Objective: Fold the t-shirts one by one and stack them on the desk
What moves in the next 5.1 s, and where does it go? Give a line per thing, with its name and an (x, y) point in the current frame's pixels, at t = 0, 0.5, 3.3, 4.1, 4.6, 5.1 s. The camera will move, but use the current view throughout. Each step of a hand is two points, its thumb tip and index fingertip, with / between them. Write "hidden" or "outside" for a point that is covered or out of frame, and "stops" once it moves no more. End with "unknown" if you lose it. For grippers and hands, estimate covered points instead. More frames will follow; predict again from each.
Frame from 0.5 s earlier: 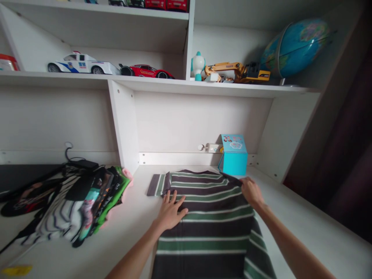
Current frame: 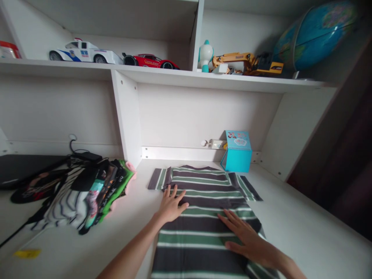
green and gray striped t-shirt: (203, 221) (206, 224) (222, 222) (212, 220) (210, 217) (206, 215)
right hand: (229, 245)/(221, 218) (249, 232)/(241, 213) unknown

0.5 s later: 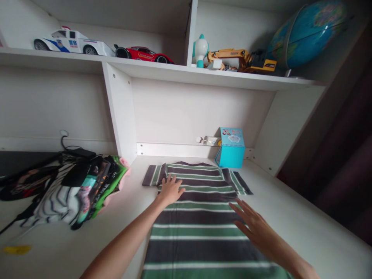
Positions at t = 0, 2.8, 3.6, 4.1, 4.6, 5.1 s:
green and gray striped t-shirt: (199, 217) (214, 216) (205, 214) (203, 211) (199, 209) (203, 210)
left hand: (186, 190)/(183, 182) (185, 153)/(186, 154) (185, 178)/(181, 171) (178, 175)/(178, 170) (180, 177)/(178, 169) unknown

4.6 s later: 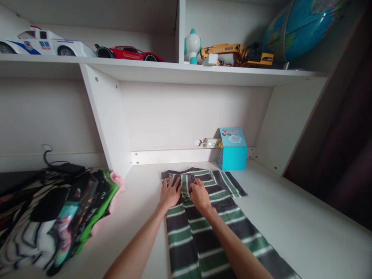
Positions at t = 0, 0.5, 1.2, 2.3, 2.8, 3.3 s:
green and gray striped t-shirt: (206, 225) (210, 224) (204, 232) (201, 239) (194, 216) (191, 209)
right hand: (195, 189)/(190, 189) (233, 184)/(237, 182) (201, 175)/(200, 173) outside (203, 176)/(203, 176) (196, 168)/(196, 167)

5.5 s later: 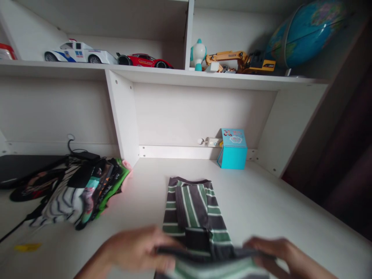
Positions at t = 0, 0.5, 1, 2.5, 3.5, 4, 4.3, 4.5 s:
green and gray striped t-shirt: (195, 229) (194, 206) (194, 199) (207, 235) (297, 217) (292, 217) (286, 217) (286, 217)
left hand: (169, 246)/(174, 241) (177, 179)/(177, 178) (178, 172)/(178, 169) (157, 212)/(164, 205) (156, 210)/(161, 206) (155, 215)/(162, 211) (151, 210)/(158, 206) (149, 202)/(156, 201)

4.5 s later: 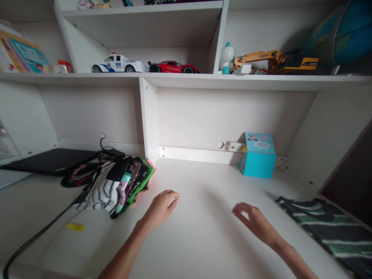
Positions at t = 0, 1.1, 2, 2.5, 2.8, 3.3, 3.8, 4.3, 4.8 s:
white t-shirt with black stripes: (102, 188) (113, 164) (209, 230) (203, 234) (205, 234) (229, 241) (215, 234) (216, 230) (207, 215)
left hand: (176, 200)/(181, 200) (168, 193)/(172, 188) unknown
right hand: (236, 212)/(234, 216) (136, 122)/(135, 122) (194, 210)/(180, 200) (247, 247)/(241, 222) (261, 204)/(257, 204) (249, 163)/(252, 168) unknown

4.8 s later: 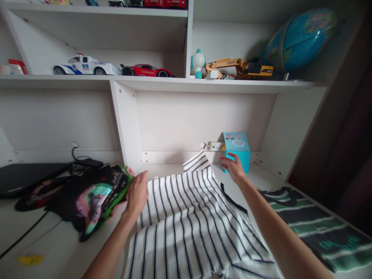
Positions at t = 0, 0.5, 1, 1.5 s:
white t-shirt with black stripes: (186, 221) (189, 219) (197, 224) (197, 212)
left hand: (145, 183)/(151, 178) (164, 216)/(165, 203) (182, 204)/(181, 192) (179, 196)/(174, 185)
right hand: (217, 165)/(216, 162) (217, 216)/(216, 205) (213, 194)/(217, 189) (212, 186)/(212, 179)

